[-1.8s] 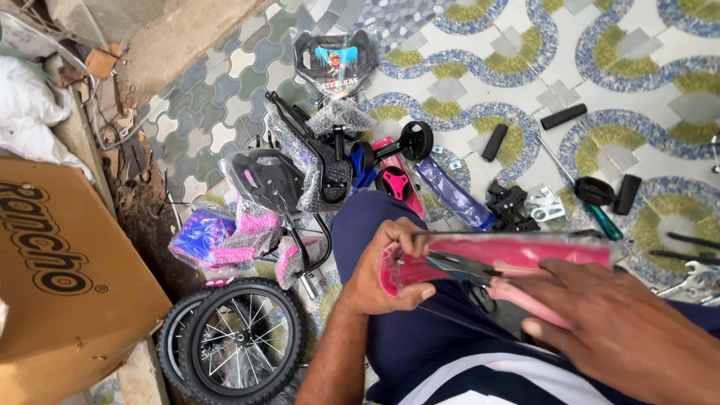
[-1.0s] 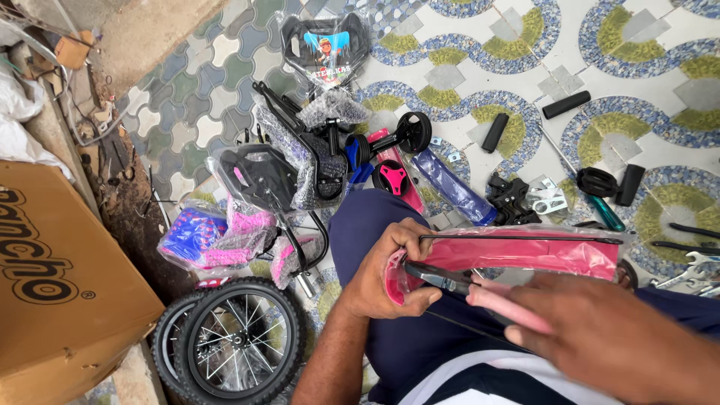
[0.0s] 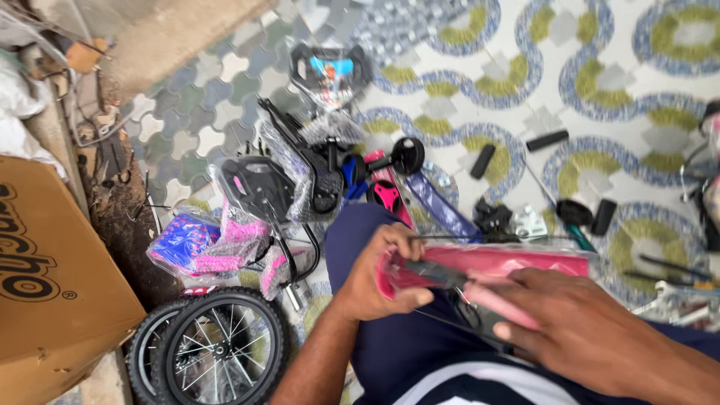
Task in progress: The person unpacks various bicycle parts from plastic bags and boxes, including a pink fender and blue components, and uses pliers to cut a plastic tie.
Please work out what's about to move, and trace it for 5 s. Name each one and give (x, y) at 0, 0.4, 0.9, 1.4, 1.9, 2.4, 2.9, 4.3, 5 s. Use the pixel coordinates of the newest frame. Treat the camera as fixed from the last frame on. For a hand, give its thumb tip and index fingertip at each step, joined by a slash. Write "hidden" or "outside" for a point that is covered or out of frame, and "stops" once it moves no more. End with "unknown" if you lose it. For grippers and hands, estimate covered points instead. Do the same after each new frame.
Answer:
pink plastic-wrapped fender: (478, 262) (260, 162) (265, 206) (267, 224) (267, 224) (267, 224) (267, 224) (267, 224) (245, 155)
pink-handled pliers: (470, 288) (539, 222) (451, 264) (450, 271) (469, 277) stops
blue plastic-wrapped fender: (441, 208) (441, 208) (441, 208) (441, 208) (432, 212) (476, 210) (517, 241) (464, 236) (454, 247)
left hand: (425, 292)/(404, 250) (199, 213)/(202, 210) (218, 246)/(236, 245) (324, 264)/(296, 254) (291, 255)/(294, 254) (443, 172)/(433, 157) (492, 202)/(496, 178) (305, 165)/(294, 160) (279, 248)/(265, 229)
right hand: (498, 328)/(483, 285) (530, 250)/(540, 234) (456, 283)/(456, 263) (447, 265)/(454, 248) (483, 227)/(480, 221) (523, 225)/(533, 216) (473, 248)/(506, 199) (480, 273)/(496, 246) (455, 222)/(462, 202)

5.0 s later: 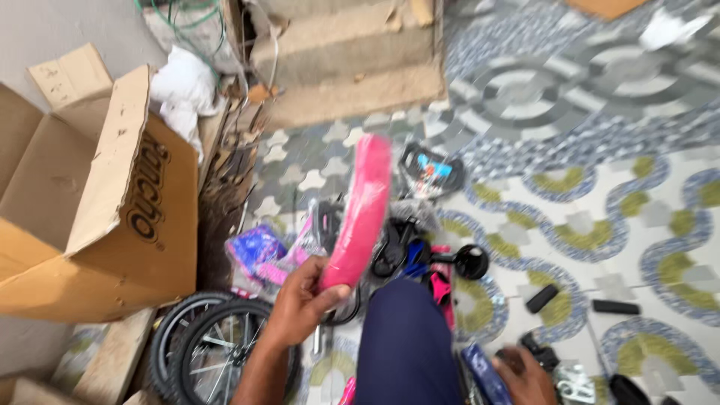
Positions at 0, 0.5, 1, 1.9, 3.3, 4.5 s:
pink plastic-wrapped fender: (362, 214) (552, 286) (553, 288) (586, 283) (577, 339) outside
blue plastic-wrapped fender: (486, 377) outside stops
green-handled screwdriver: (604, 396) (604, 396) (604, 396) (604, 396) outside outside
left hand: (347, 291)/(344, 271) (570, 289)/(531, 207) (581, 341)/(536, 271) (602, 286)/(593, 269) (573, 358)/(561, 346) outside
right hand: (491, 362)/(504, 347) (525, 381)/(540, 360) (542, 399)/(556, 386) outside outside outside

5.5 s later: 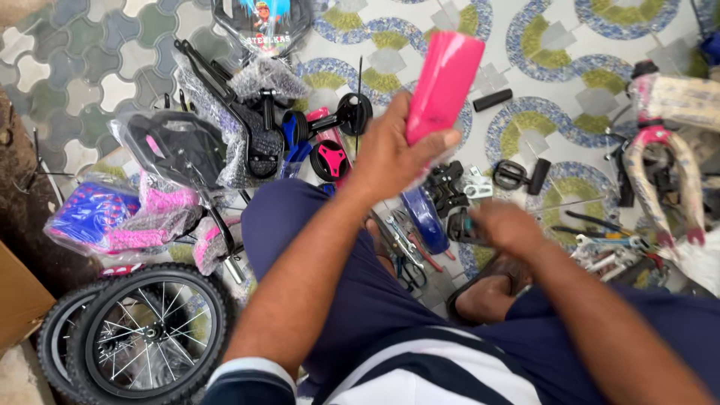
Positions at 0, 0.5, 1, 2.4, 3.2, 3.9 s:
pink plastic-wrapped fender: (436, 101) (438, 91) (438, 102) (421, 147) (481, 138) (466, 197)
pink-handled pliers: (425, 250) (425, 250) (417, 236) (516, 288) (556, 294) (557, 225)
green-handled screwdriver: (475, 231) (518, 223) (515, 235) stops
left hand: (456, 135)/(430, 114) (457, 118)/(419, 114) (460, 129)/(422, 126) (475, 181)/(471, 171) (488, 181)/(465, 158) (499, 208)/(486, 166)
right hand: (482, 228)/(476, 214) (444, 244)/(446, 242) (418, 252)/(419, 241) (505, 281)/(484, 265) (518, 287)/(517, 258) (543, 228)/(569, 216)

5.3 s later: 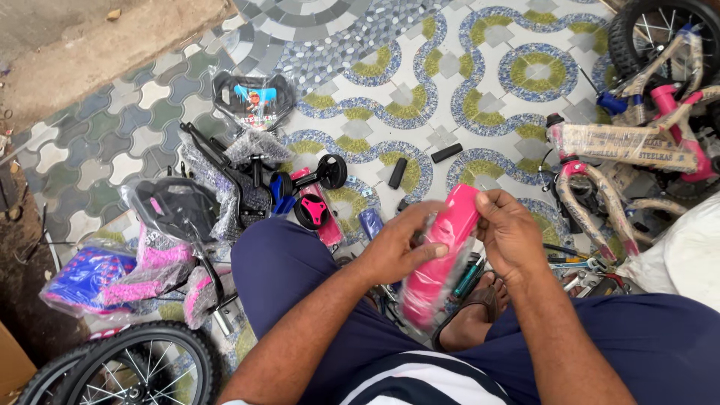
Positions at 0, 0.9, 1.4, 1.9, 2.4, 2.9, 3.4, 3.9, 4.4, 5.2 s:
pink plastic-wrapped fender: (441, 254) (427, 274) (423, 276) (425, 286) (418, 279) (419, 281) (418, 268) (421, 267) (427, 253) (420, 254)
left hand: (444, 252)/(442, 208) (427, 261)/(420, 242) (437, 252)/(437, 235) (437, 253)/(434, 243) (433, 240)/(430, 225) (424, 226)/(403, 232) (427, 232)/(414, 238) (436, 264)/(418, 253) (425, 213)/(411, 214) (423, 216)/(412, 218)
right hand: (481, 198)/(478, 200) (448, 223)/(443, 226) (441, 243)/(434, 219) (423, 272)/(432, 222) (425, 278)/(435, 221) (433, 255)/(422, 250) (431, 260)/(428, 230) (444, 253)/(453, 249) (450, 246)/(434, 244) (423, 260)/(433, 255)

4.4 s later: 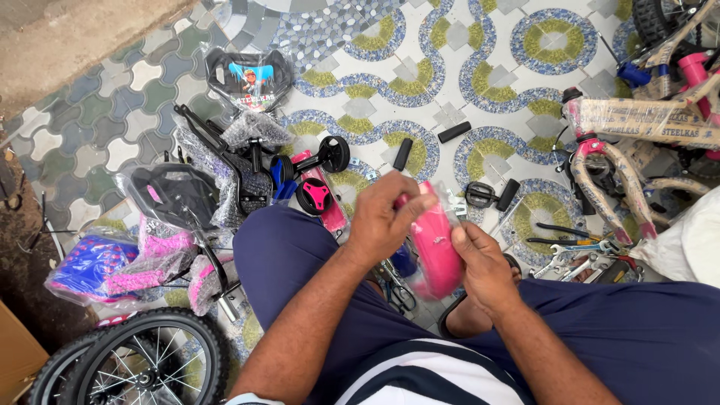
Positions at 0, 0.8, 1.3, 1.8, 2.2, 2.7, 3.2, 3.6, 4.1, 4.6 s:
pink plastic-wrapped fender: (433, 242) (426, 243) (440, 243) (420, 237) (411, 247) (241, 111) (186, 245) (155, 251) stops
blue plastic-wrapped fender: (402, 260) (402, 260) (402, 260) (402, 260) (402, 260) (402, 260) (402, 260) (380, 216) (388, 162) (391, 184)
left hand: (431, 202)/(416, 203) (429, 204)/(418, 206) (405, 191)/(403, 186) (408, 200)/(420, 204) (412, 206)/(423, 207) (263, 121)/(249, 120) (213, 235)/(194, 229) (193, 196)/(135, 185) (372, 155)/(352, 132) (385, 172)/(392, 157)
right hand: (458, 234)/(441, 231) (429, 249)/(440, 243) (463, 229)/(447, 231) (444, 227)/(450, 218) (418, 230)/(421, 222) (445, 228)/(452, 218) (438, 259)/(444, 246) (391, 267)/(404, 241) (390, 233)/(383, 221) (403, 243)/(392, 230)

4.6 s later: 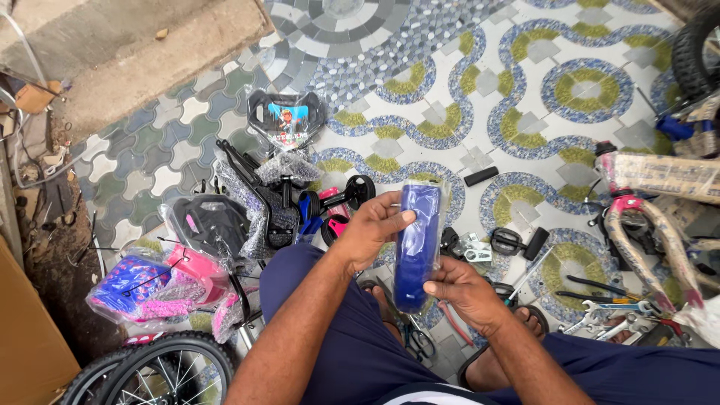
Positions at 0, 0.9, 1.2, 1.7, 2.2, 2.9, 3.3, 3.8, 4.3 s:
blue plastic-wrapped fender: (417, 245) (396, 246) (400, 244) (407, 245) (401, 265) (413, 320) stops
silver metal bracket plate: (477, 250) (477, 250) (477, 250) (477, 250) (477, 250) (477, 250) (466, 255) (478, 270) (484, 268)
left hand: (412, 215)/(421, 199) (375, 184)/(379, 183) (398, 201)/(397, 182) (410, 211)/(405, 186) (399, 207)/(363, 182) (419, 220)/(408, 204) (420, 218)/(411, 206) (426, 226)/(418, 213) (419, 231)/(412, 220)
right hand: (426, 285)/(416, 270) (425, 302)/(415, 282) (425, 313)/(416, 283) (423, 317)/(416, 278) (418, 313)/(425, 299) (476, 264)/(474, 246) (481, 273)/(479, 265) (488, 275)/(492, 270) (490, 280)/(506, 269)

